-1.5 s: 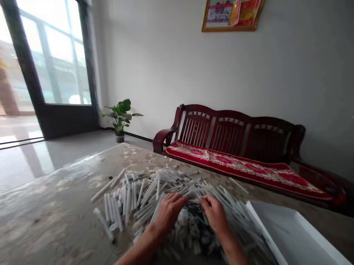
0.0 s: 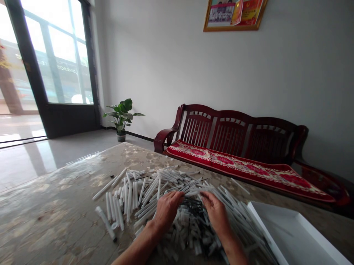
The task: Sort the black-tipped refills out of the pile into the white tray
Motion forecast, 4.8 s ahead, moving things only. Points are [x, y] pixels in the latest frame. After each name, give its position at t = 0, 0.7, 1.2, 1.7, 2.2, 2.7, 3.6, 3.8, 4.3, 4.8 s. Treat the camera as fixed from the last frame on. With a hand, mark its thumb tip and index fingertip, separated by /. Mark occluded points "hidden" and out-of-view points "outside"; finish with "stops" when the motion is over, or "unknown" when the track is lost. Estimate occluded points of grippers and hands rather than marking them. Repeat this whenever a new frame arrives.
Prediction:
translucent white pen barrel: [192, 194] [226, 191] hidden hidden hidden hidden hidden hidden hidden hidden
left hand: [182, 197]/[184, 197] [176, 191]/[177, 191] [185, 201]/[190, 197] [184, 199]/[188, 201] [189, 204]/[192, 200] [151, 182]/[153, 178] [171, 187]/[181, 180] [172, 191]/[183, 180] [171, 191]/[178, 181] [168, 182]/[172, 181]
right hand: [202, 197]/[200, 193] [222, 190]/[220, 193] [203, 194]/[199, 194] [210, 191]/[209, 199] [203, 194]/[202, 201] [203, 198]/[201, 197] [204, 197]/[201, 196] [204, 198]/[201, 196] [202, 199]/[199, 198] [200, 200]/[196, 200]

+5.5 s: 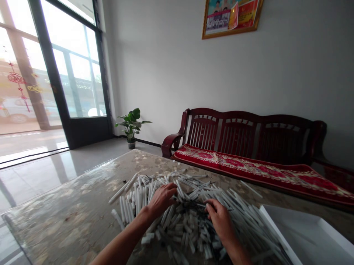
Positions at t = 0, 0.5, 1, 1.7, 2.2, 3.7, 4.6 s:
translucent white pen barrel: [180, 190] [196, 201] [200, 202] [202, 205] [202, 205] [202, 203] [232, 194]
left hand: [175, 201]/[177, 197] [196, 205]/[193, 206] [195, 206]/[195, 208] [197, 208]/[198, 207] [197, 207]/[198, 206] [196, 205]/[195, 207] [184, 195]/[187, 194]
right hand: [207, 204]/[203, 204] [201, 202]/[203, 215] [205, 204]/[204, 205] [207, 201]/[207, 211] [206, 202]/[208, 209] [208, 201]/[207, 204] [225, 198]/[224, 198]

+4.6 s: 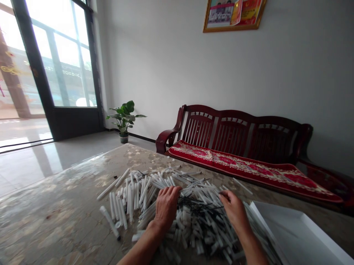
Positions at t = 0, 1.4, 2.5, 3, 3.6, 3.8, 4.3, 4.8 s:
translucent white pen barrel: hidden [193, 202] [194, 203] [194, 202] [195, 202] [195, 202] [195, 201] [181, 193]
left hand: [178, 192]/[181, 191] [193, 208]/[193, 206] [193, 205]/[191, 204] [192, 203]/[191, 203] [191, 202]/[190, 202] [192, 203]/[190, 202] [191, 203]/[190, 203] [181, 193]/[183, 193]
right hand: [219, 195]/[217, 195] [195, 199]/[197, 213] [199, 200]/[200, 206] [198, 199]/[197, 201] [200, 197]/[198, 205] [199, 199]/[197, 200] [200, 198]/[198, 203] [203, 200]/[199, 198]

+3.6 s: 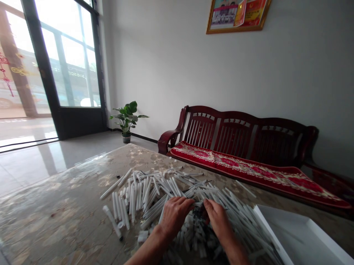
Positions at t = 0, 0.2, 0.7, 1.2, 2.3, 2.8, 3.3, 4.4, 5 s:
translucent white pen barrel: [197, 204] [197, 204] [197, 203] [184, 195] [182, 195] [190, 194] [197, 203] [149, 180] hidden
left hand: [194, 204]/[193, 204] [194, 205]/[193, 204] [193, 205]/[193, 205] [184, 195]/[185, 194] [180, 186]/[177, 190] [190, 199]/[192, 197] [194, 205]/[195, 204] [159, 182]/[160, 183] [169, 197]/[174, 194]
right hand: [203, 199]/[200, 208] [201, 201]/[200, 202] [202, 200]/[200, 205] [206, 203]/[202, 200] [196, 204]/[193, 210] [207, 196]/[202, 195] [206, 196]/[205, 206] [210, 198]/[207, 198] [208, 199]/[206, 199]

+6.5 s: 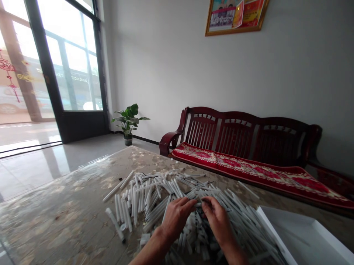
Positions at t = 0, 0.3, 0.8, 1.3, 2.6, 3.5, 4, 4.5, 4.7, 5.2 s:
translucent white pen barrel: [197, 200] [198, 203] [198, 203] [198, 202] [182, 198] [154, 181] hidden hidden hidden hidden
thin black-tipped refill: hidden hidden hidden [203, 202] [206, 194] [197, 206] [197, 206] hidden hidden hidden
translucent white pen barrel: hidden hidden hidden hidden hidden hidden [178, 188] [180, 187] [196, 202] [197, 207]
left hand: [195, 207]/[196, 203] [196, 208]/[197, 205] [196, 208]/[198, 206] [194, 206]/[195, 205] [184, 187]/[182, 192] [162, 187]/[166, 178] [173, 199]/[181, 196] [186, 199]/[191, 197] [193, 207]/[198, 205] [196, 211]/[197, 212]
right hand: [203, 202]/[201, 203] [202, 203]/[201, 204] [202, 205]/[199, 204] [205, 202]/[204, 204] [220, 197]/[219, 198] [205, 207]/[200, 206] [205, 206]/[200, 206] [203, 203]/[200, 207] [203, 202]/[201, 214] [201, 206]/[203, 215]

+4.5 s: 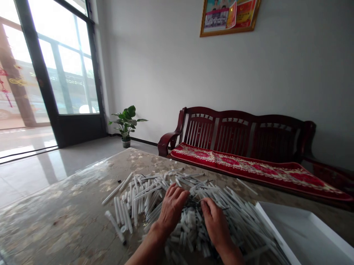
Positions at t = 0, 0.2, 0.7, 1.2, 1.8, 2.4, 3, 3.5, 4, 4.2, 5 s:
translucent white pen barrel: [180, 187] [195, 201] [197, 205] [205, 213] [205, 212] [204, 213] [203, 210] [204, 215] [181, 194] [175, 188] [180, 201]
left hand: [186, 198]/[191, 196] [193, 206]/[197, 203] [196, 209]/[197, 210] [203, 218]/[201, 219] [203, 218]/[203, 214] [204, 219]/[202, 218] [199, 216]/[200, 216] [203, 220]/[202, 220] [182, 194]/[182, 195] [174, 186]/[175, 189] [180, 192]/[180, 200]
right hand: [203, 202]/[199, 206] [202, 200]/[201, 212] [200, 204]/[203, 213] [211, 212]/[209, 221] [211, 214]/[208, 212] [209, 213]/[206, 218] [217, 215]/[213, 209] [212, 218]/[209, 220] [231, 215]/[231, 216] [225, 216]/[223, 214] [193, 218]/[189, 222]

